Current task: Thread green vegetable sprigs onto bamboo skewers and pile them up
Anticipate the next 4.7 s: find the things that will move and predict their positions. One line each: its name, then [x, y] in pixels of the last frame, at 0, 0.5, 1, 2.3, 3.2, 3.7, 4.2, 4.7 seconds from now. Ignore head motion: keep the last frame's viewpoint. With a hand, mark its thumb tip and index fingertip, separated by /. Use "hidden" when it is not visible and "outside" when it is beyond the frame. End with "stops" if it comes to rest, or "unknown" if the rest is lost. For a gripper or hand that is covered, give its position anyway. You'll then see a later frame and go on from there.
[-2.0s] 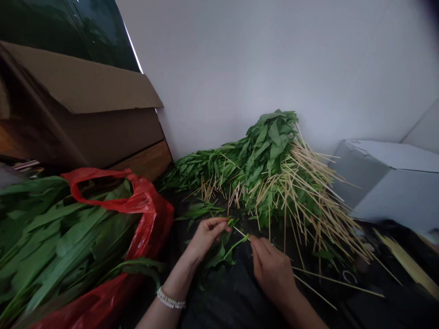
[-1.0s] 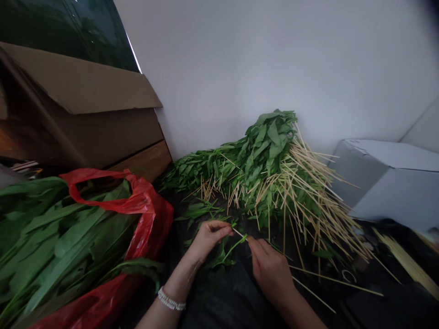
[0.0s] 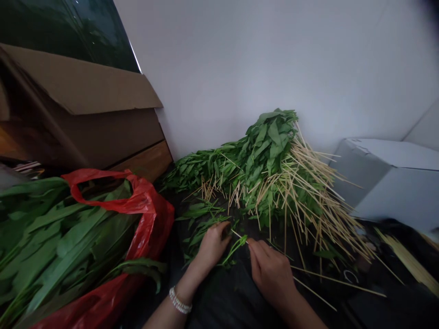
green vegetable sprig: [225, 232] [224, 234] [224, 236] [225, 238] [228, 243] stops
left hand: [229, 237]/[234, 226] [229, 230]/[230, 223] [231, 223]/[233, 225] [232, 224]/[233, 229] [238, 230]/[237, 236] [232, 231]/[231, 225] [224, 218]/[222, 212] [231, 225]/[233, 223]

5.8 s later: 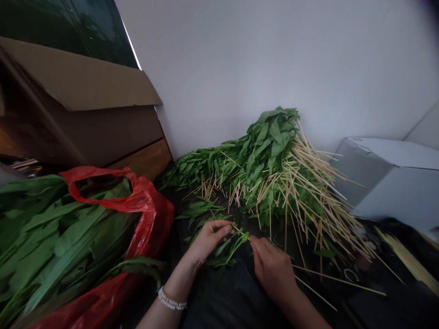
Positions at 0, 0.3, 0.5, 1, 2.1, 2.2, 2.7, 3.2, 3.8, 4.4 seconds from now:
green vegetable sprig: hidden hidden hidden hidden [226, 224] [225, 223] [226, 231] [226, 234] [226, 234] [228, 241]

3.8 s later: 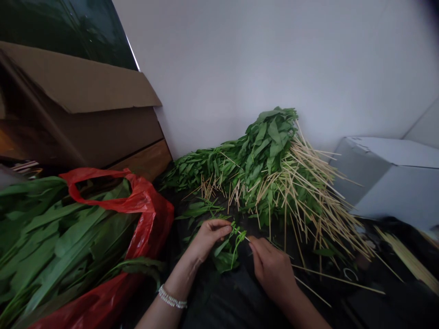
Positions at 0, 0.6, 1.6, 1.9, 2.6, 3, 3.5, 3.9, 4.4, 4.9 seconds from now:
bamboo skewer with a bunch of green sprigs: [276, 261] [275, 264] [271, 265] [271, 264] [273, 260] [273, 260] [273, 261] [273, 262] [268, 267] [268, 267]
green vegetable sprig: hidden hidden [217, 222] [217, 221] [223, 230] [224, 232] [224, 232] [226, 236] hidden hidden
left hand: [234, 229]/[232, 227] [238, 234]/[235, 233] [220, 225]/[225, 214] [219, 218]/[222, 214] [231, 223]/[232, 221] [233, 224]/[234, 224] [233, 227]/[232, 225] [236, 230]/[234, 229] [223, 217]/[226, 220] [225, 231]/[228, 225]
right hand: [254, 246]/[246, 239] [255, 248]/[247, 245] [249, 252]/[245, 259] [250, 251]/[245, 256] [254, 246]/[246, 239] [255, 244]/[247, 239] [255, 245]/[247, 240] [254, 247]/[246, 243] [248, 253]/[241, 255] [246, 255]/[239, 254]

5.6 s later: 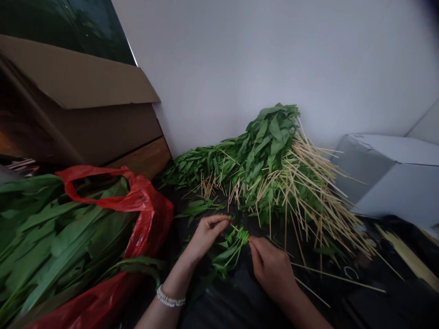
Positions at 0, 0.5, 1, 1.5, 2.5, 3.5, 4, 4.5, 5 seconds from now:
bamboo skewer with a bunch of green sprigs: [273, 260] [273, 260] [273, 262] [272, 262] [266, 226] [309, 140] stops
thin bamboo skewer: [331, 275] [331, 275] [331, 275] [331, 275] [331, 275] [331, 275] [331, 275] [324, 285] [277, 254]
green vegetable sprig: [224, 227] [224, 229] [226, 232] [227, 238] hidden hidden hidden hidden hidden
left hand: [231, 222]/[233, 220] [233, 223]/[234, 223] [235, 228]/[235, 225] [238, 232]/[236, 230] [222, 231]/[226, 229] [224, 230]/[228, 228] [220, 219]/[223, 217] [217, 224]/[220, 212] [220, 223]/[223, 217]
right hand: [254, 245]/[246, 241] [255, 244]/[246, 241] [254, 245]/[246, 242] [252, 246]/[244, 243] [270, 227]/[258, 218] [309, 137]/[302, 129] [314, 245]/[297, 238] [304, 272]/[290, 271] [258, 240]/[248, 234]

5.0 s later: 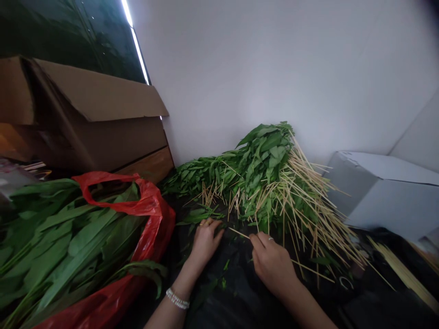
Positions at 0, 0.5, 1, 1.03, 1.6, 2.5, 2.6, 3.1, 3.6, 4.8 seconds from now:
thin bamboo skewer: [276, 255] [282, 255] [287, 263] [287, 264] [284, 270] [277, 275] stops
green vegetable sprig: hidden [229, 242] [230, 246] [230, 246] [228, 241] [228, 244] [228, 244] [228, 247] [233, 251] [235, 259]
left hand: [221, 231]/[224, 225] [220, 232]/[230, 230] [234, 247]/[236, 244] [234, 247]/[236, 245] [232, 227]/[233, 224] [235, 233]/[236, 228] [235, 233]/[236, 229] [236, 234]/[234, 230] [239, 238]/[239, 237] [235, 232]/[234, 226]
right hand: [259, 247]/[249, 241] [262, 247]/[255, 241] [262, 247]/[256, 244] [262, 247]/[256, 244] [266, 248]/[257, 236] [259, 254]/[250, 242] [259, 255]/[250, 242] [259, 255]/[249, 243] [260, 255]/[250, 246] [258, 254]/[251, 250]

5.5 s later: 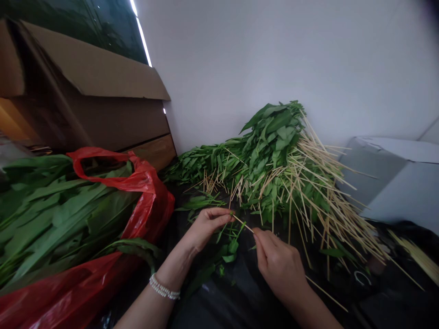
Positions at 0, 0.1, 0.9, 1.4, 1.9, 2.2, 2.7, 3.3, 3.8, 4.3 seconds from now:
green vegetable sprig: [222, 231] [222, 231] [222, 232] [223, 233] [224, 232] [224, 232] [224, 232] [223, 233] [224, 234] [227, 239]
left hand: [233, 217]/[233, 213] [234, 217]/[233, 213] [235, 219]/[233, 214] [233, 215]/[234, 213] [232, 215]/[231, 212] [233, 215]/[230, 212] [233, 216]/[231, 213] [234, 217]/[231, 214] [233, 218]/[231, 215] [240, 225]/[240, 226]

